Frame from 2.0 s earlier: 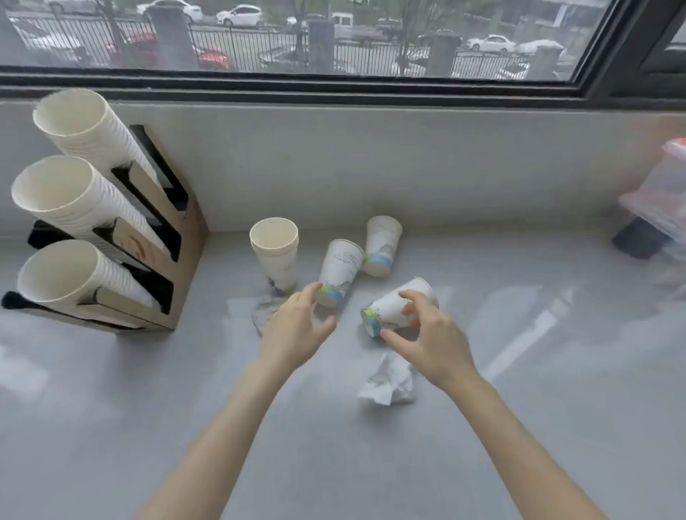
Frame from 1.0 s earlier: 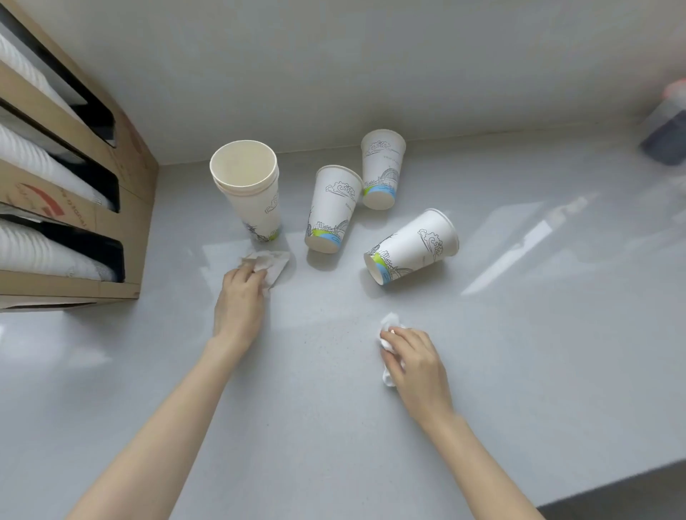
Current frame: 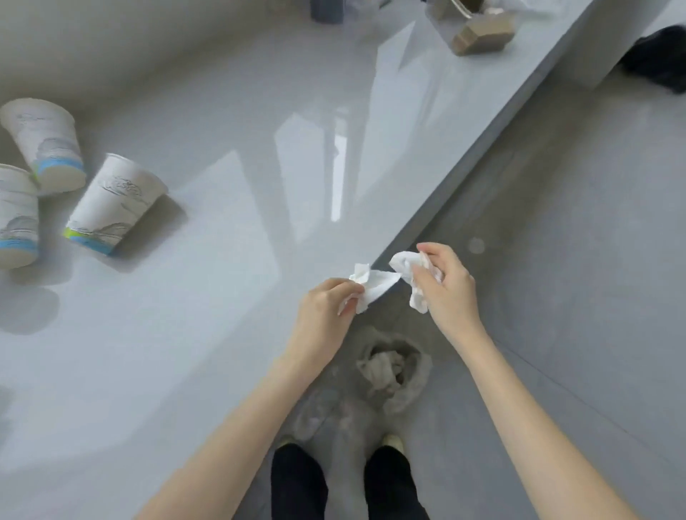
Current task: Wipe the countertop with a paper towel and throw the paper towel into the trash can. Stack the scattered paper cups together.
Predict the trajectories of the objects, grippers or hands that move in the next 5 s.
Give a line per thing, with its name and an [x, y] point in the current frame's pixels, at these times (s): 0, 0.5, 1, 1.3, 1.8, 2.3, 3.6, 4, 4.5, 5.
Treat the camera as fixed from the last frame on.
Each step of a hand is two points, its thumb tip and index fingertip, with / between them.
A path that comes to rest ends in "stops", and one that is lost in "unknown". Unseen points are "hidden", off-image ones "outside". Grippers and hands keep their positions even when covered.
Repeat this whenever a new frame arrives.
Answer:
flat white paper towel: [371, 285] [406, 349] [394, 363] [390, 365] [392, 359] hidden hidden hidden hidden hidden
crumpled white paper towel: [415, 276] [449, 355] [417, 367] [407, 374] [399, 379] [399, 379] hidden hidden hidden hidden
white printed paper cup: [15, 217] [15, 217] [15, 217] [15, 217] [15, 217] [15, 217] [15, 217] [23, 217] outside outside
left hand: [350, 300]/[362, 292] [397, 357]/[401, 350] [392, 375]/[388, 364] [393, 385]/[390, 373] [386, 375]/[382, 358] [391, 263]/[388, 237] outside outside outside outside
right hand: [417, 261]/[414, 244] [443, 351]/[444, 353] [419, 366]/[424, 373] [409, 374]/[412, 367] [417, 357]/[414, 352] [397, 234]/[392, 227] outside/[4, 184] outside/[43, 203] outside outside

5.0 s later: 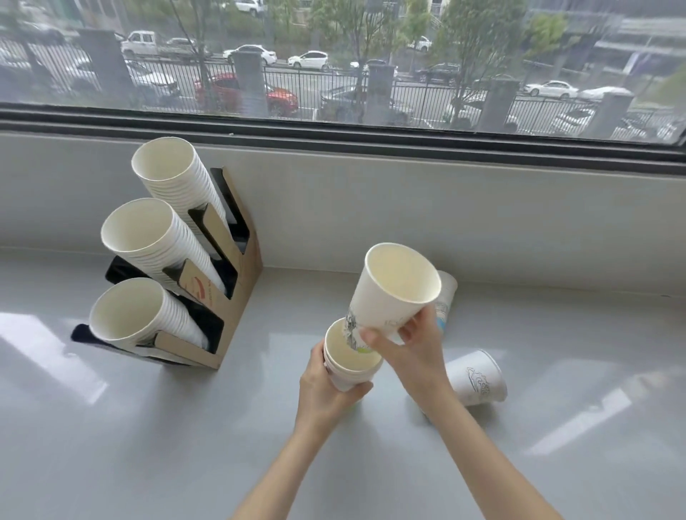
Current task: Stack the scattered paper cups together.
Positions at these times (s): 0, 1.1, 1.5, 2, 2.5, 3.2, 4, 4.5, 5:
stack of white paper cups: [352, 359] [372, 379] [372, 377] [374, 375] [372, 377] [378, 327] [382, 317] [379, 326] [383, 314]
white printed paper cup: [469, 381] [458, 382] [454, 376] [461, 315] [386, 322] hidden hidden hidden hidden
white printed paper cup: [444, 298] [444, 298] [444, 298] [444, 298] [444, 298] [444, 298] [434, 264] [396, 264] [383, 300]
left hand: [372, 386]/[341, 342] [388, 409]/[359, 368] [388, 409]/[358, 369] [390, 407]/[361, 362] [390, 397]/[361, 355] [391, 359]/[366, 325] [393, 349]/[370, 314] [397, 347]/[369, 311] [395, 348]/[370, 317]
right hand: [359, 335]/[393, 297] [471, 370]/[500, 397] [458, 371]/[475, 390] [466, 318]/[470, 318] [382, 358]/[405, 313] [428, 305]/[434, 286] [422, 279]/[433, 276] [386, 306]/[399, 269] [371, 313]/[393, 253]

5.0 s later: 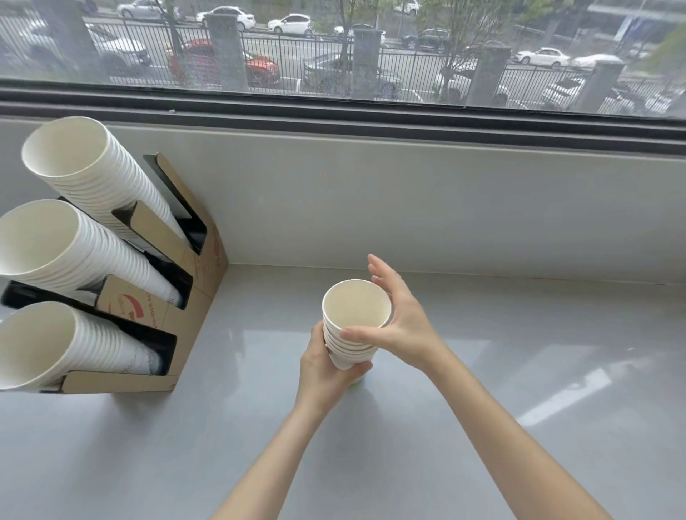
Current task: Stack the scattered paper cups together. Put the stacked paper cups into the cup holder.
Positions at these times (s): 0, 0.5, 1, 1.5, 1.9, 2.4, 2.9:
stack of white paper cups: [354, 332] [352, 335] [290, 339] outside outside outside outside
left hand: [370, 365]/[343, 328] [371, 366]/[343, 327] [324, 359]/[288, 317] outside outside [30, 387]/outside [8, 382]/outside
right hand: [338, 335]/[365, 257] [333, 341]/[359, 277] [297, 354]/[307, 298] outside outside outside/[25, 310] [28, 361]/[82, 280]

